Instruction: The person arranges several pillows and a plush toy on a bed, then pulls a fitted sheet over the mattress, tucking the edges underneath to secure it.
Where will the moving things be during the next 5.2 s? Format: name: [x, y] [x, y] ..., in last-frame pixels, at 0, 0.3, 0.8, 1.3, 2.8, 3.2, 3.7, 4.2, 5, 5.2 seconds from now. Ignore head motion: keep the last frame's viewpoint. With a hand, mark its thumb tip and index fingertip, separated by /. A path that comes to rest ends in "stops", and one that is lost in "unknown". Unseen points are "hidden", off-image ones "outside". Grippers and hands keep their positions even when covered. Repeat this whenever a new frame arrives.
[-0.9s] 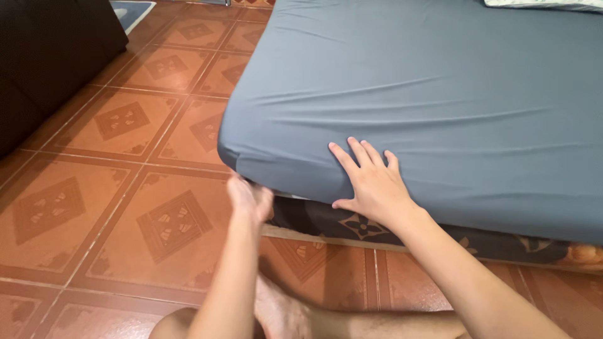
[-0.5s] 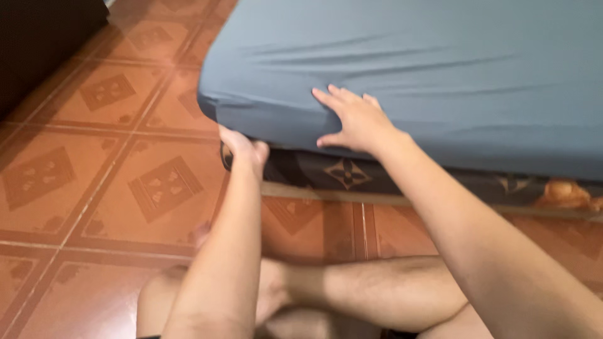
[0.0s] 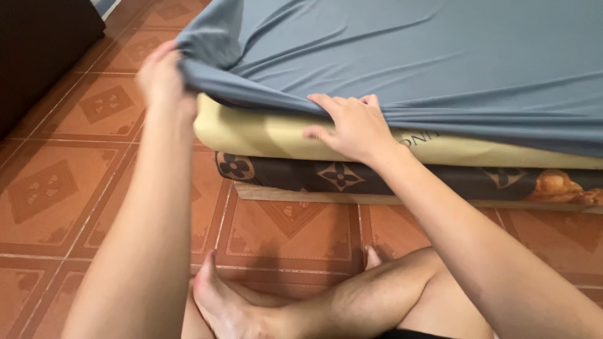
blue-gray fitted sheet: [415, 61] [468, 59] [578, 46] [573, 48] [467, 2] stops
left hand: [177, 53]/[175, 40] [277, 56]/[282, 46] [378, 104]/[375, 78] [352, 97]/[353, 85] [312, 123]/[311, 103] [429, 139]/[427, 114] [192, 112]/[170, 97] [424, 119]/[418, 96] [283, 77]/[282, 74] [378, 96]/[375, 79]
right hand: [311, 135]/[316, 100] [403, 116]/[403, 97] [475, 94]/[477, 80] [490, 93]/[496, 78] [436, 104]/[434, 86] [435, 100]/[427, 83] [435, 103]/[430, 86] [430, 102]/[424, 84] [426, 105]/[421, 86] [423, 105]/[421, 86]

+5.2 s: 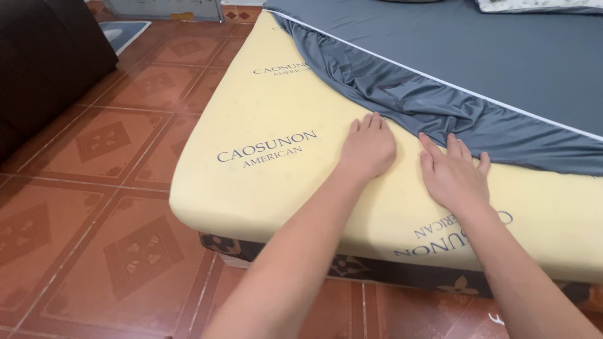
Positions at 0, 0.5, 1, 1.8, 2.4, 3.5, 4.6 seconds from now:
left hand: [381, 142]/[378, 126] [286, 97]/[287, 83] [269, 109]/[274, 103] [177, 130]/[170, 135] [447, 177]/[442, 142] [383, 165]/[382, 143] [276, 180]/[264, 156]
right hand: [426, 153]/[424, 134] [449, 166]/[443, 142] [436, 139]/[432, 121] [437, 139]/[433, 120] [443, 141]/[436, 122] [443, 147]/[442, 131] [300, 154]/[293, 139]

